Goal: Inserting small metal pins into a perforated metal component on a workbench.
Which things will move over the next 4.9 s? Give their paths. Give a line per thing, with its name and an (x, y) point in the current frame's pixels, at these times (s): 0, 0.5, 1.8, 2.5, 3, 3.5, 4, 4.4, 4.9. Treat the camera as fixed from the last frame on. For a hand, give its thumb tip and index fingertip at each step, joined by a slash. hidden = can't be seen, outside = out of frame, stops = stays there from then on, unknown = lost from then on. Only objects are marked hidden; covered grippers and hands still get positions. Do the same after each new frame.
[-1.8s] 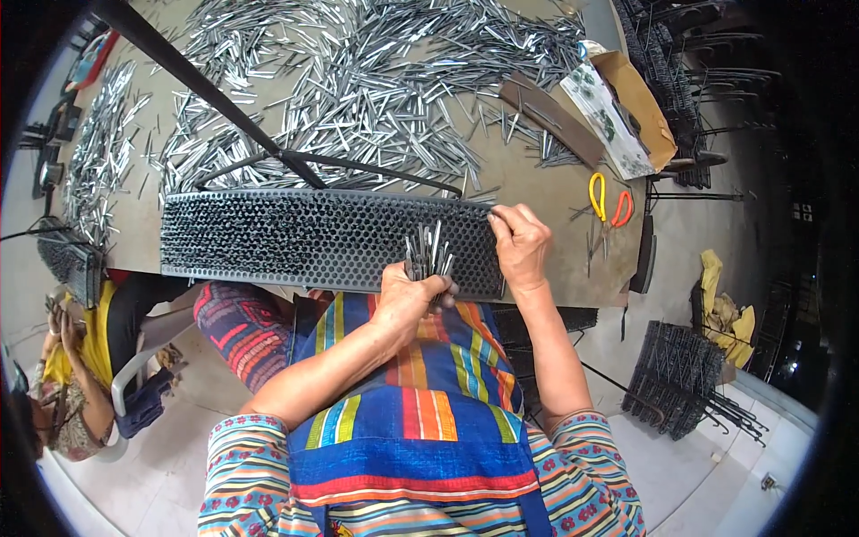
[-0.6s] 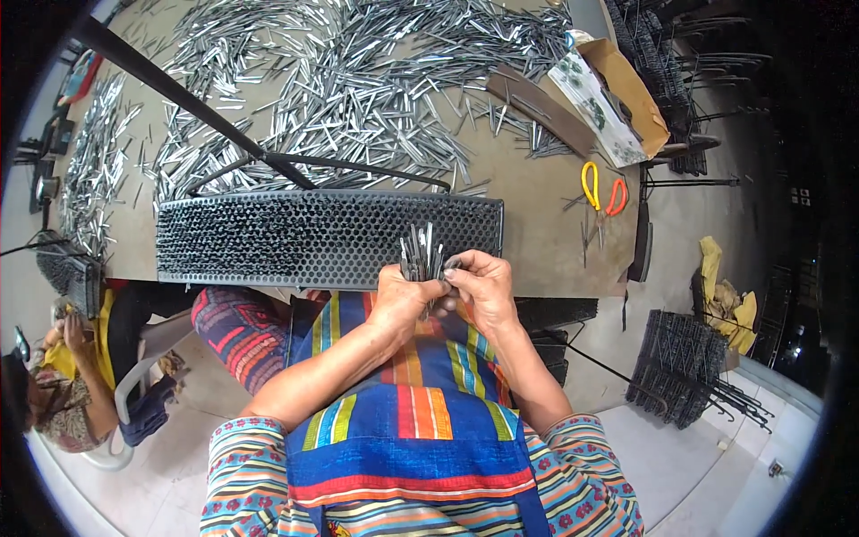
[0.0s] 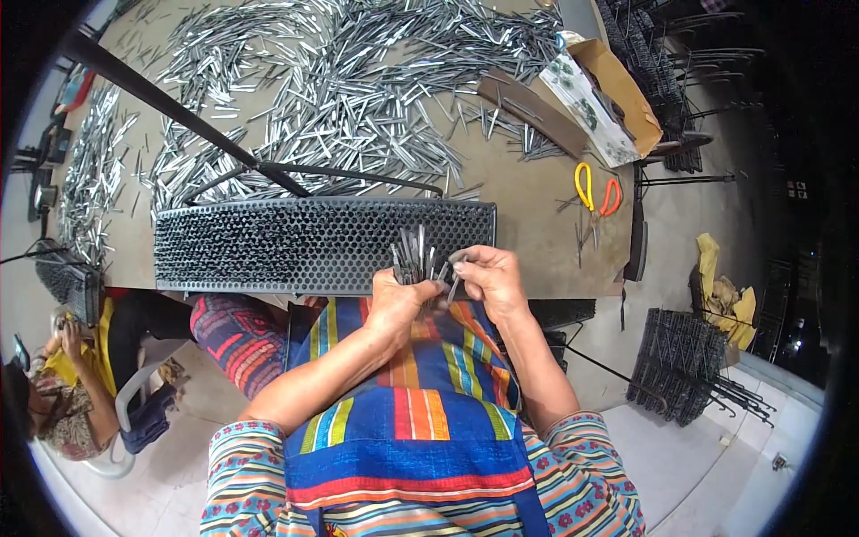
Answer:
bundle of metal pins: (415, 262) (421, 265) (414, 280) (409, 279) (407, 280) (403, 279) (400, 280) stops
metal pin: (454, 286) (447, 275) (489, 215) (490, 215) hidden hidden hidden hidden hidden
left hand: (440, 285)/(442, 278) (441, 288)/(443, 276) (435, 301)/(437, 299) (431, 299)/(435, 295) (429, 298)/(432, 295) (426, 298)/(430, 296) stops
right hand: (457, 267)/(455, 261) (448, 276)/(450, 274) (493, 218)/(495, 214) (495, 220)/(496, 212) (497, 219)/(494, 207) (497, 219)/(494, 204) (497, 219)/(498, 208) (500, 218)/(499, 205) (491, 226)/(490, 213)

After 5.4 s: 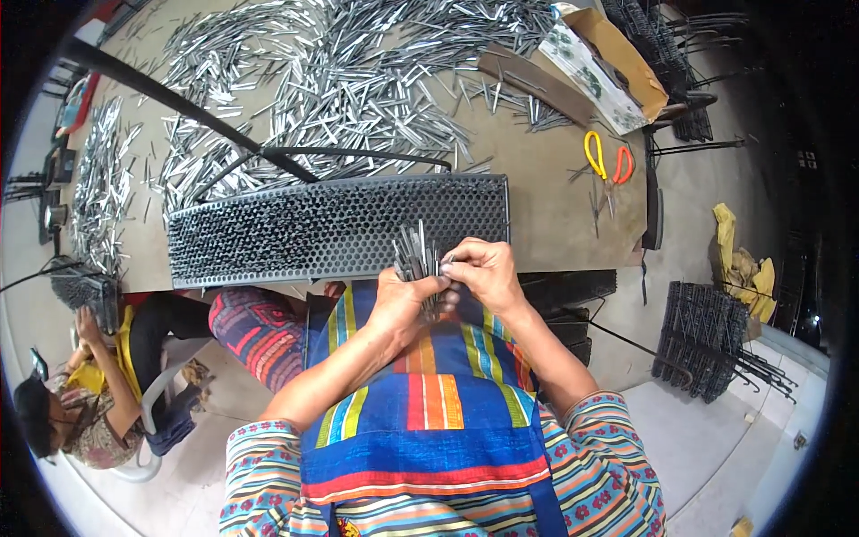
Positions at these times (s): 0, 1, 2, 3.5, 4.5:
bundle of metal pins: (419, 259) (395, 265) (400, 306) (406, 281) (397, 269)
metal pin: (443, 264) (418, 187) hidden hidden hidden
metal pin: hidden hidden hidden (425, 279) (456, 227)
left hand: (445, 280)/(447, 272) (418, 282)/(422, 277) (425, 331)/(429, 318) (428, 294)/(428, 287) (420, 285)/(421, 279)
right hand: (446, 269)/(443, 264) (430, 194)/(427, 186) (428, 257)/(396, 265) (430, 277)/(429, 274) (467, 223)/(465, 220)

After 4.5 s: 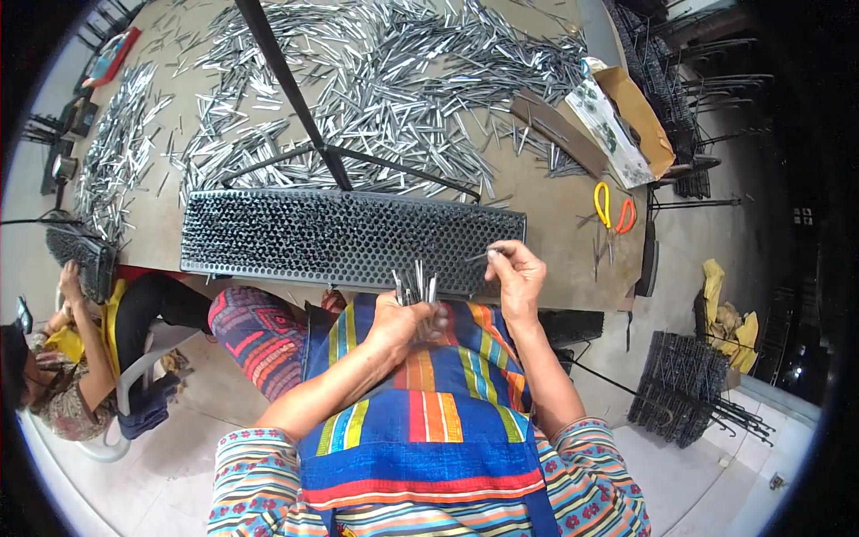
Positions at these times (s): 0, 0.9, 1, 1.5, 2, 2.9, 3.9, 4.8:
metal pin: (478, 256) (465, 219) (464, 220) hidden hidden hidden hidden hidden
metal pin: hidden hidden hidden hidden (445, 287) (484, 225) hidden hidden
metal pin: hidden hidden hidden hidden hidden hidden (453, 280) (462, 230)
right hand: (489, 254)/(487, 251) (472, 223)/(472, 215) (472, 223)/(471, 216) (467, 233)/(467, 225) (454, 277)/(452, 278) (491, 226)/(491, 222) (454, 275)/(454, 277) (463, 234)/(466, 228)

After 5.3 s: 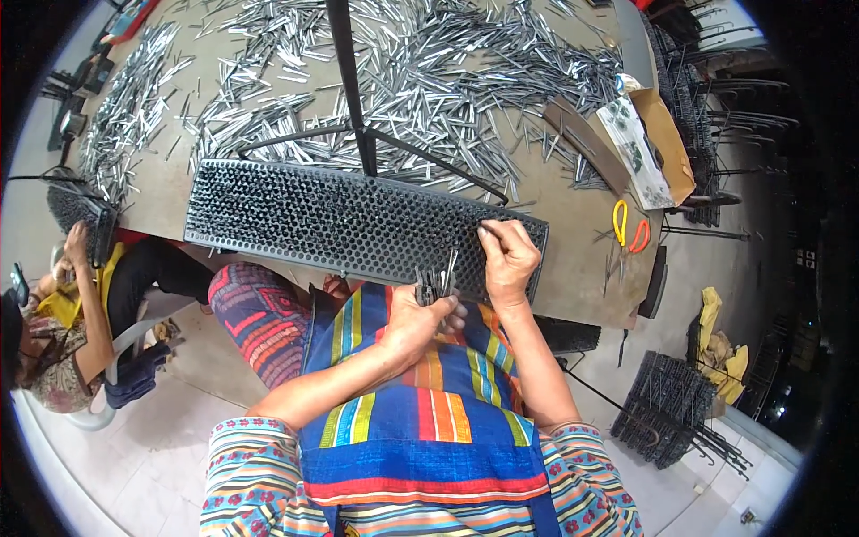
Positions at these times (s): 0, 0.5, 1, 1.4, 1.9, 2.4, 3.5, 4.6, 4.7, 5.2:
bundle of metal pins: (434, 285) (434, 292) (446, 301) (444, 296) (426, 281) (429, 296) (470, 284) (479, 272) stops
metal pin: hidden (458, 269) (491, 257) (497, 227) (491, 237) (480, 243) hidden hidden hidden hidden
left hand: (453, 299)/(456, 297) (454, 306)/(458, 304) (461, 322)/(466, 318) (460, 317)/(465, 311) (447, 293)/(451, 288) (446, 315)/(448, 310) (489, 298)/(490, 296) (494, 287)/(499, 279) stops
right hand: (485, 230)/(488, 223) (473, 253)/(474, 239) (503, 244)/(509, 239) (504, 225)/(510, 225) (511, 238)/(516, 235) (483, 255)/(486, 244) (526, 232)/(529, 228) (527, 237)/(529, 231) (525, 238)/(527, 228) (515, 259)/(515, 252)

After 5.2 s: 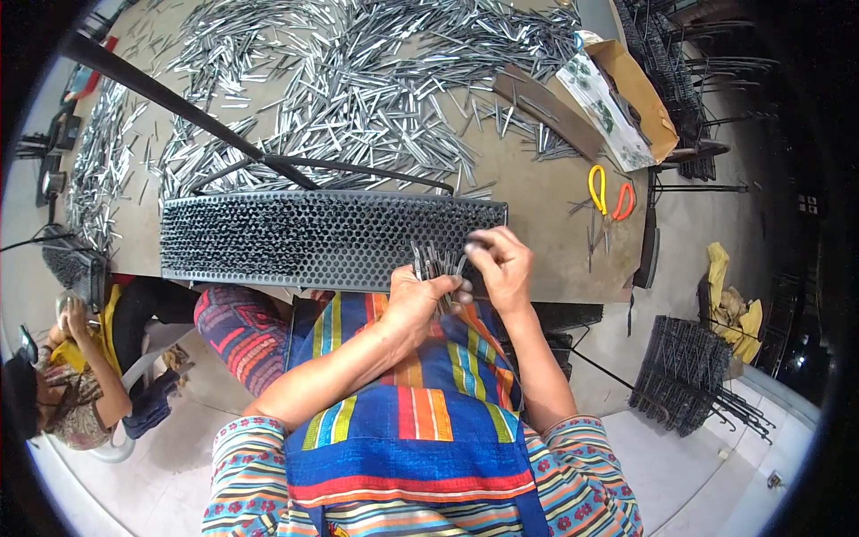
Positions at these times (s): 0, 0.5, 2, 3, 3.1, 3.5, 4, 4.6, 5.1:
bundle of metal pins: (435, 264) (438, 266) (439, 272) (442, 297) (446, 317) (427, 294) (429, 282) stops
metal pin: (463, 262) (461, 270) (486, 221) (506, 220) (507, 215) hidden hidden hidden hidden
left hand: (457, 278)/(461, 271) (462, 284)/(469, 279) (458, 286)/(461, 279) (457, 325)/(464, 312) (456, 345)/(463, 330) (444, 321)/(450, 311) (446, 299)/(450, 290) (456, 292)/(457, 285) (452, 293)/(452, 286)
right hand: (473, 248)/(472, 240) (463, 271)/(462, 265) (490, 223)/(491, 217) (510, 222)/(513, 221) (509, 221)/(514, 220) (501, 230)/(503, 222) (502, 226)/(504, 218) (491, 247)/(501, 234) (508, 220)/(512, 219)

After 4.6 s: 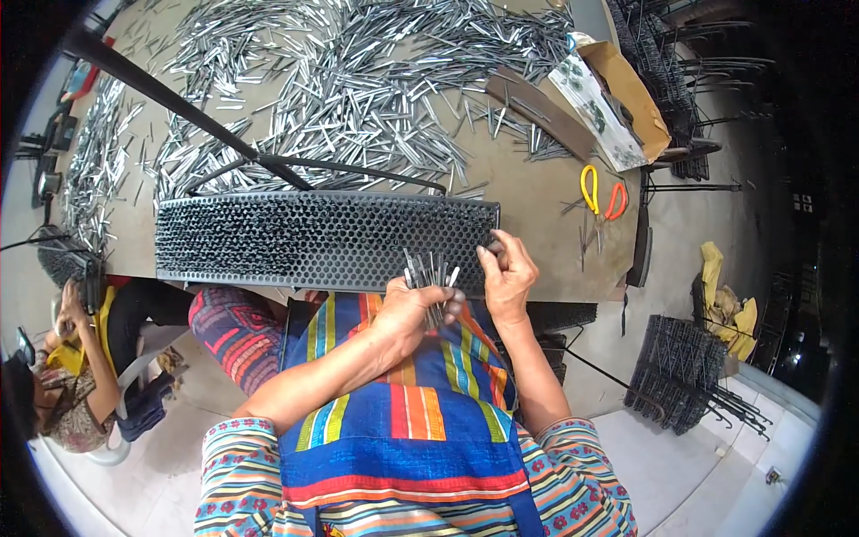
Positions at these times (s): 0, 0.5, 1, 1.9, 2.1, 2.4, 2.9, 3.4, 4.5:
bundle of metal pins: (429, 277) (426, 278) (429, 278) (428, 280) (426, 280) (428, 280) (426, 279) (431, 275) (419, 310)
metal pin: hidden hidden (458, 285) (493, 216) hidden hidden hidden hidden hidden
metal pin: hidden hidden hidden hidden hidden hidden hidden (460, 274) (506, 223)
left hand: (451, 292)/(451, 284) (446, 293)/(447, 285) (449, 297)/(455, 286) (444, 296)/(447, 289) (444, 296)/(446, 289) (447, 296)/(449, 290) (444, 295)/(446, 288) (453, 292)/(457, 284) (433, 330)/(437, 324)
right hand: (485, 247)/(494, 234) (501, 220)/(506, 219) (464, 275)/(465, 276) (498, 221)/(499, 220) (508, 216)/(510, 214) (502, 227)/(506, 222) (498, 220)/(499, 214) (463, 274)/(463, 264) (514, 222)/(518, 221)

